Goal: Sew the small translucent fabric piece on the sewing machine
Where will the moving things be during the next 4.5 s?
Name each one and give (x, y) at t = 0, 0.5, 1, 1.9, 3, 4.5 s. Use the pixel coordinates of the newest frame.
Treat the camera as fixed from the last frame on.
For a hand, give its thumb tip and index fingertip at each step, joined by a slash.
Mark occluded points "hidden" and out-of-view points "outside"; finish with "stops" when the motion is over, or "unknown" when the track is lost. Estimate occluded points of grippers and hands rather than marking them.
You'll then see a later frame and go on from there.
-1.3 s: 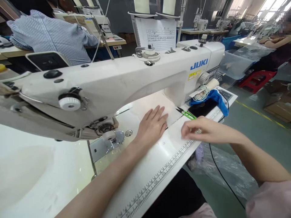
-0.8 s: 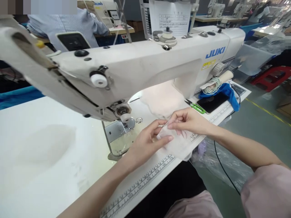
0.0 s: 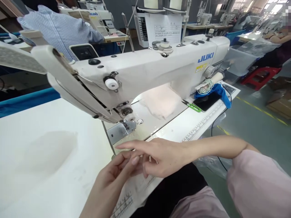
small translucent fabric piece: (142, 180) (140, 168) (130, 156) (128, 158) (130, 162) (137, 143)
left hand: (140, 158)/(141, 153) (129, 157)/(131, 159) (128, 141)/(119, 144) (122, 145)/(122, 148) (125, 149)/(129, 146) (132, 149)/(132, 140)
right hand: (143, 167)/(114, 148) (134, 154)/(139, 153) (129, 142)/(132, 140) (131, 142)/(126, 142) (135, 148)/(137, 152) (139, 123)/(140, 121)

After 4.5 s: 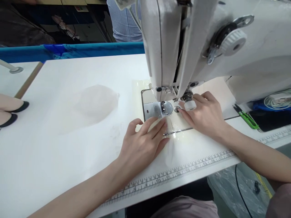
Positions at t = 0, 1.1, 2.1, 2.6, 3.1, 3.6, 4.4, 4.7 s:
small translucent fabric piece: (172, 130) (169, 127) (167, 127) (169, 120) (169, 121) (167, 126) (168, 118) (167, 116)
left hand: (167, 134)/(168, 125) (167, 129)/(168, 117) (159, 147)/(158, 145) (158, 123)/(165, 119) (167, 123)/(155, 136) (164, 140)/(170, 132) (163, 126)/(167, 118) (161, 123)/(168, 115)
right hand: (181, 110)/(180, 107) (176, 117)/(171, 113) (182, 136)/(181, 138) (178, 120)/(170, 117) (177, 118)/(171, 119) (179, 125)/(175, 130) (175, 114)/(169, 115) (174, 114)/(169, 113)

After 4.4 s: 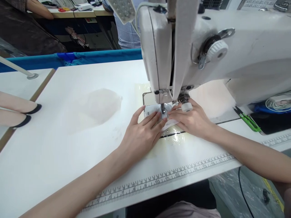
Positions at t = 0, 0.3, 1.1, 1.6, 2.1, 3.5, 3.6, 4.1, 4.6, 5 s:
small translucent fabric piece: (167, 120) (167, 118) (165, 121) (165, 119) (165, 115) (164, 113) (164, 112) (163, 121) (165, 118) (165, 115)
left hand: (162, 128)/(167, 120) (160, 124)/(167, 117) (162, 128)/(169, 123) (159, 131)/(170, 123) (160, 124)/(167, 118) (159, 120)/(164, 114) (160, 121)/(162, 112) (158, 124)/(161, 119) (165, 131)/(167, 120) (169, 134)/(167, 119)
right hand: (174, 116)/(169, 117) (173, 116)/(169, 115) (175, 121)/(169, 125) (174, 120)/(170, 124) (173, 117)/(169, 119) (175, 111)/(167, 114) (175, 111)/(168, 113) (179, 118)/(169, 123) (173, 118)/(170, 116) (171, 118)/(167, 113)

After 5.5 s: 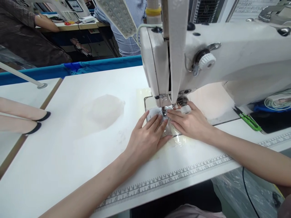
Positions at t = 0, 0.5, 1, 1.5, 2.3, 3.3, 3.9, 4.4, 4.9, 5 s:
small translucent fabric piece: (165, 116) (167, 126) (166, 127) (165, 117) (166, 127) (166, 122) (166, 121) (165, 118) stops
left hand: (171, 135)/(168, 121) (169, 145)/(167, 133) (162, 137)/(167, 125) (166, 121)/(164, 118) (163, 124)/(166, 121) (160, 132)/(167, 124) (161, 130)/(168, 120) (160, 131)/(167, 122) (161, 130)/(166, 121) (162, 130)/(165, 120)
right hand: (172, 120)/(168, 115) (173, 132)/(171, 128) (173, 130)/(171, 133) (172, 115)/(170, 116) (174, 123)/(171, 126) (175, 129)/(172, 132) (175, 124)/(171, 127) (174, 124)/(170, 125) (173, 123)/(169, 123) (173, 122)/(169, 122)

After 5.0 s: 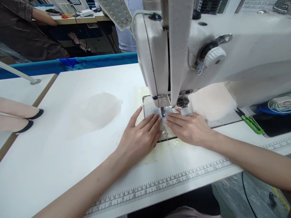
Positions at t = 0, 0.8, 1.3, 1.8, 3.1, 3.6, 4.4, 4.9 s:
small translucent fabric piece: (163, 119) (163, 120) (162, 115) (163, 113) (166, 133) (165, 142) (166, 150) (166, 150)
left hand: (161, 131)/(164, 121) (164, 138)/(164, 126) (164, 133)/(162, 120) (164, 128)/(162, 114) (160, 131)/(160, 132) (160, 136)/(162, 139) (160, 136)/(164, 132) (159, 136)/(165, 132)
right hand: (173, 124)/(168, 123) (178, 122)/(169, 125) (175, 120)/(168, 119) (178, 118)/(169, 118) (170, 132)/(165, 127) (172, 131)/(168, 134) (170, 136)/(166, 133) (171, 136)/(167, 132)

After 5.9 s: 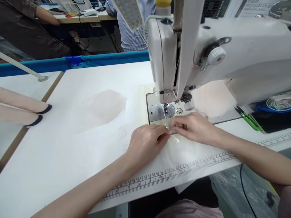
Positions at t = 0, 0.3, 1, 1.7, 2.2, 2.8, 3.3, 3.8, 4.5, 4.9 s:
small translucent fabric piece: (174, 151) (174, 140) (174, 132) (174, 132) (174, 134) (174, 132) (174, 133) (174, 130) (173, 126) (174, 126)
left hand: (166, 133)/(167, 135) (167, 131)/(170, 128) (169, 132)/(172, 123) (169, 132)/(171, 123) (169, 132)/(171, 123) (169, 131)/(171, 122) (169, 131)/(171, 122) (169, 129)/(172, 120) stops
right hand: (175, 127)/(175, 131) (173, 119)/(172, 122) (177, 116)/(168, 112) (174, 118)/(168, 113) (175, 118)/(166, 114) (175, 118)/(167, 113) (175, 119)/(163, 113) (178, 121)/(171, 114) (177, 117)/(171, 110) (177, 117)/(171, 109)

